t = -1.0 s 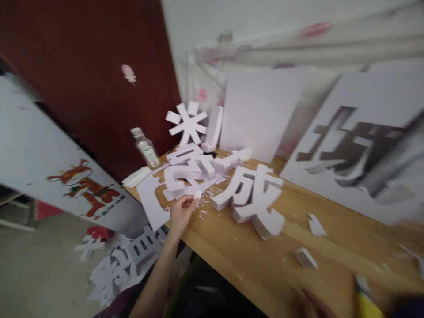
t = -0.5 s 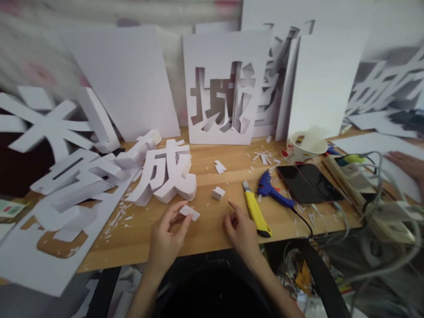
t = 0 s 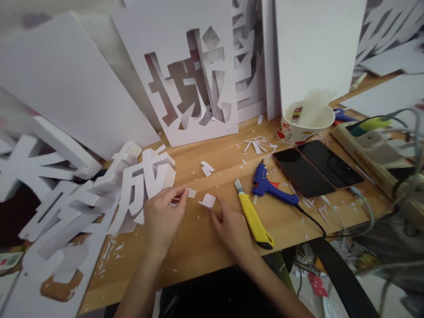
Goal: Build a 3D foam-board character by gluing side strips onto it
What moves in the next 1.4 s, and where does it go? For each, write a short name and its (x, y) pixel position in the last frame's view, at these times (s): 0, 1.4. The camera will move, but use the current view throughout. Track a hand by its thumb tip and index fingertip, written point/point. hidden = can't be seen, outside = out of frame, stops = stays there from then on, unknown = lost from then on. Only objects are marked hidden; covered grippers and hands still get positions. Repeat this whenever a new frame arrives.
small flat white foam strip: (190, 193) (169, 176)
left hand: (184, 192)/(187, 189) (121, 212)/(125, 205)
right hand: (214, 213)/(215, 198) (206, 216)/(219, 202)

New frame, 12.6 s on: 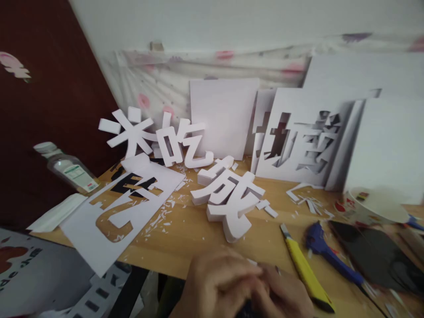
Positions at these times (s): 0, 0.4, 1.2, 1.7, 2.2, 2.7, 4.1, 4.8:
L-shaped white foam piece: hidden (248, 279) (248, 279) (247, 283) (260, 266) (390, 266) (304, 275) (323, 282)
left hand: (252, 277)/(259, 269) (234, 213)/(226, 224) (229, 219)/(235, 234) (230, 286)/(233, 284) (244, 251)/(240, 261) (153, 222)/(144, 225) (265, 293)/(268, 296) (242, 280)/(239, 277)
right hand: (243, 269)/(250, 296) (251, 216)/(264, 240) (250, 250)/(253, 254) (248, 304)/(242, 254) (256, 274)/(263, 246) (350, 256)/(408, 260) (292, 277)/(299, 261) (307, 278)/(316, 268)

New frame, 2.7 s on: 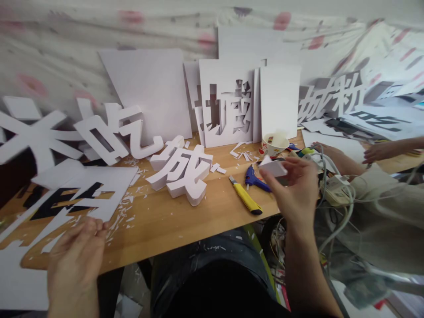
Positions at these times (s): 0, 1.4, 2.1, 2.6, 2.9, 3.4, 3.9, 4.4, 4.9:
L-shaped white foam piece: (272, 167) (236, 195) (245, 193) (226, 201) (225, 201) (212, 224) (211, 232) stops
left hand: (104, 219)/(94, 227) (218, 220)/(223, 223) (204, 223)/(203, 223) (209, 205)/(208, 196) (189, 201)/(201, 208) (201, 230)/(210, 211) (207, 254)/(202, 225) (209, 246)/(204, 225) (208, 244)/(203, 221)
right hand: (257, 172)/(280, 161) (228, 199)/(235, 190) (236, 195)/(244, 188) (235, 200)/(229, 195) (225, 210)/(227, 197) (217, 243)/(223, 227) (227, 229)/(228, 217) (232, 230)/(231, 217) unknown

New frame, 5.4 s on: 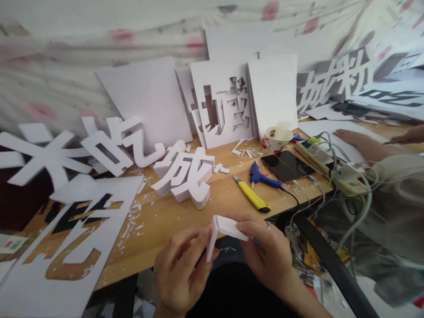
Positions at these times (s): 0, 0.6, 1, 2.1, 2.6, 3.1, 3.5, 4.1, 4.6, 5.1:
L-shaped white foam piece: (222, 231) (225, 240) (224, 236) (218, 219) (217, 217) (217, 222) (220, 224) (217, 227) (215, 227) (226, 205)
left hand: (206, 247)/(207, 229) (200, 248)/(207, 236) (203, 243)/(209, 231) (209, 226)/(212, 249) (204, 220)/(206, 250) (207, 223)/(211, 254) (208, 229)/(209, 260) (206, 230)/(206, 261) (205, 228)/(206, 255) (195, 220)/(198, 232)
right hand: (241, 229)/(232, 230) (245, 238)/(234, 241) (242, 233)/(231, 234) (230, 213)/(224, 209) (227, 212)/(226, 200) (226, 215)/(225, 204) (230, 213)/(229, 213) (225, 219)/(224, 218) (224, 220)/(223, 220) (232, 203)/(234, 198)

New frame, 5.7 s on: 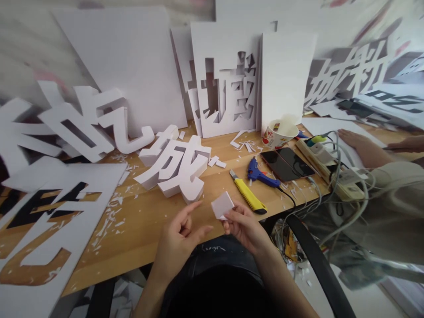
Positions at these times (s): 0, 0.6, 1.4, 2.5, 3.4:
L-shaped white foam piece: (223, 206) (214, 205) (225, 209) (222, 193) (224, 203)
left hand: (208, 223)/(200, 203) (220, 230)/(208, 199) (227, 226)/(219, 199) (190, 219)/(192, 220) (184, 227)/(216, 246)
right hand: (222, 212)/(220, 206) (225, 208)/(223, 200) (226, 203)/(228, 200) (224, 193)/(229, 192) (216, 242)/(207, 244)

